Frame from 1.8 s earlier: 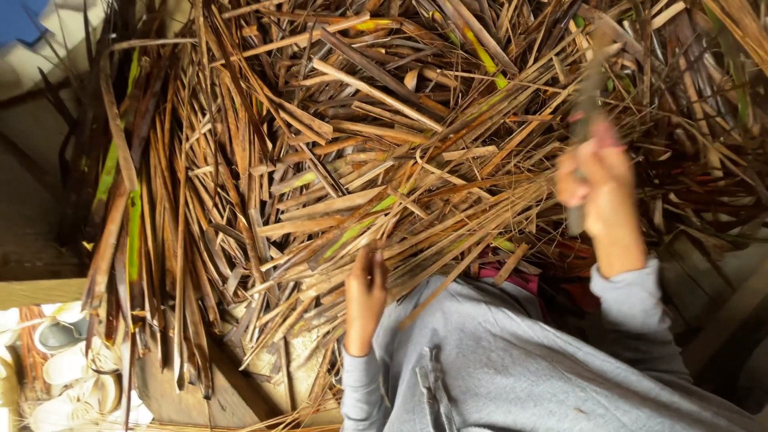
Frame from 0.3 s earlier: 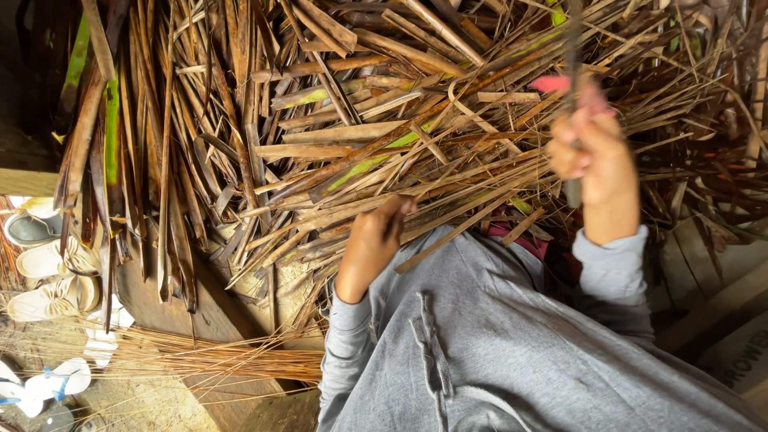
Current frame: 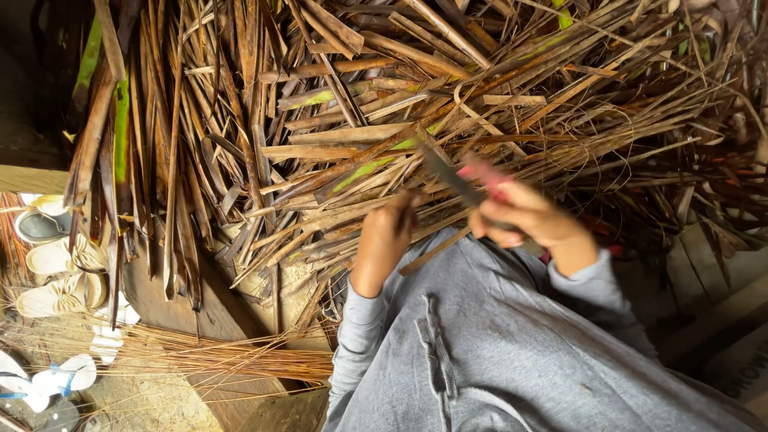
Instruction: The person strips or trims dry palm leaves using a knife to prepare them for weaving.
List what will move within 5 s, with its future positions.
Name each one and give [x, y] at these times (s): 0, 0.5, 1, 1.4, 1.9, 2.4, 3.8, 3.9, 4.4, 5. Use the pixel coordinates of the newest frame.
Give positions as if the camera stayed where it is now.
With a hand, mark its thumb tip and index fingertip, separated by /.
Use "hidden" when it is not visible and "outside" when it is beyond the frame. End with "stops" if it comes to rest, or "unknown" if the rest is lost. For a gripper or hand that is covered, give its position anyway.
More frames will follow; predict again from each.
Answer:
knife: [470, 194] [631, 106] [597, 90] [582, 115] [568, 120] [555, 113] [455, 178] [457, 174] [463, 168] [545, 96]
thin palm midrib: [462, 162] [354, 198] [230, 346] hidden hidden hidden hidden hidden hidden hidden
dry palm leaf: hidden hidden hidden [168, 165] [99, 141] [84, 112] [512, 94] [518, 92] [527, 102] [525, 106]
left hand: [411, 204]/[423, 198] [229, 245]/[243, 221] [192, 318]/[187, 311] [189, 248]/[192, 261] [129, 280]/[115, 264] [204, 179]/[220, 167] [441, 177]/[438, 191] [444, 176]/[440, 189] [434, 180]/[444, 164] [381, 195]/[393, 184]
right hand: [487, 206]/[464, 166] [627, 118]/[620, 91] [600, 111]/[593, 89] [584, 125]/[576, 105] [566, 134]/[560, 114] [552, 130]/[545, 117] [470, 192]/[470, 208] [472, 189]/[469, 202] [480, 183]/[454, 172] [545, 100]/[533, 89]

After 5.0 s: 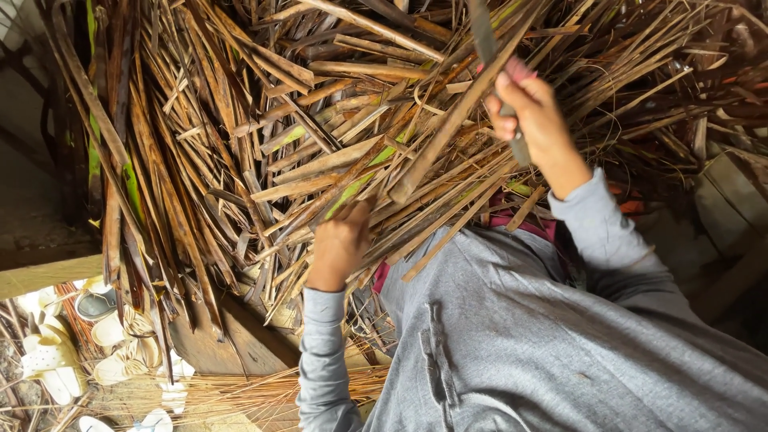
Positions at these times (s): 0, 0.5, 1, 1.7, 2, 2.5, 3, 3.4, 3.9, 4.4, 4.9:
knife: [497, 74] [608, 73] [727, 72] [424, 187] [427, 164] [410, 192] [412, 194] [456, 103] [480, 103] [424, 187] [501, 116]
dry palm leaf: [480, 90] [453, 122] [306, 87] [89, 230] [279, 154] [421, 95] [453, 93] [453, 104] [502, 62] [465, 64] [492, 103]
left hand: [366, 211]/[375, 197] [262, 233]/[270, 226] [301, 202]/[310, 195] [189, 310]/[224, 269] [299, 221]/[316, 226] [391, 204]/[406, 225] [398, 202]/[405, 232] [388, 211]/[399, 234] [394, 202]/[405, 230] [404, 186]/[397, 223] [388, 224]/[385, 254]

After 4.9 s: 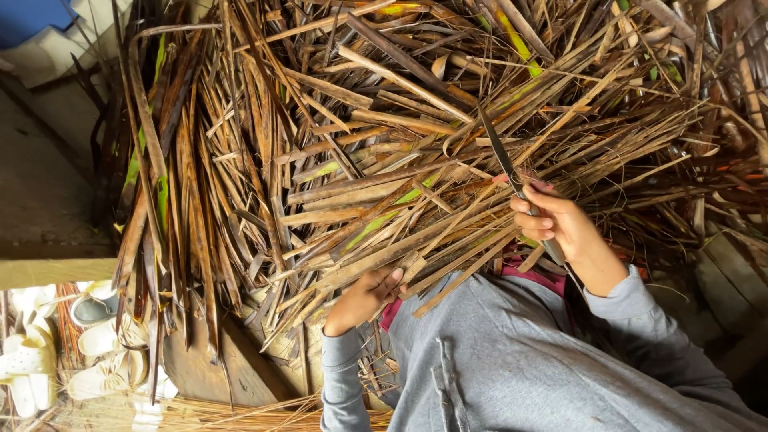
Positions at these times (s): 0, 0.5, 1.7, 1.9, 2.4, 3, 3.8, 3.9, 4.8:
knife: [517, 186] [718, 127] [427, 243] [432, 235] [482, 198] [453, 225] hidden hidden [435, 193]
dry palm leaf: [510, 174] [469, 185] [466, 142] [480, 144] [503, 165] [499, 157] [519, 187] [519, 189] [462, 157]
left hand: [404, 271]/[397, 300] [233, 301]/[247, 277] [409, 252]/[416, 259] [406, 253]/[414, 237] [428, 264]/[438, 233] [421, 267]/[424, 252] [274, 290]/[281, 272] [276, 292]/[280, 280] [418, 247]/[426, 226]
right hand: [522, 186]/[520, 190] [728, 77]/[715, 79] [447, 257]/[433, 258] [448, 245]/[435, 241] [485, 208]/[473, 204] [467, 231]/[449, 215] unknown

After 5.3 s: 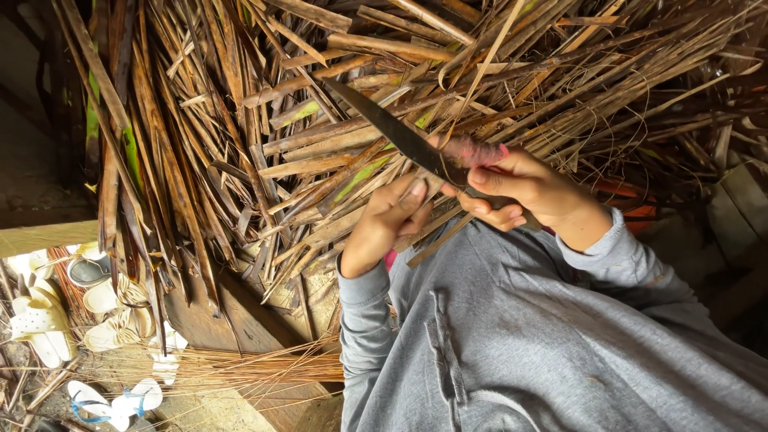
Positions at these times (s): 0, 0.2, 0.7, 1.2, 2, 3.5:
knife: [427, 156] [420, 162] [428, 154] [489, 106] [509, 88] [597, 53]
dry palm leaf: [480, 78] [443, 72] [491, 86] [489, 88] [498, 91] [570, 79]
left hand: [422, 183]/[440, 209] [410, 182]/[408, 212] [412, 198]/[422, 179] [409, 192]/[414, 181] [414, 222]/[422, 199] [391, 190]/[392, 182]
right hand: [472, 180]/[434, 155] [465, 184]/[454, 217] [462, 181]/[431, 175] [495, 127]/[479, 119] [522, 109]/[492, 94] [610, 86]/[602, 32]

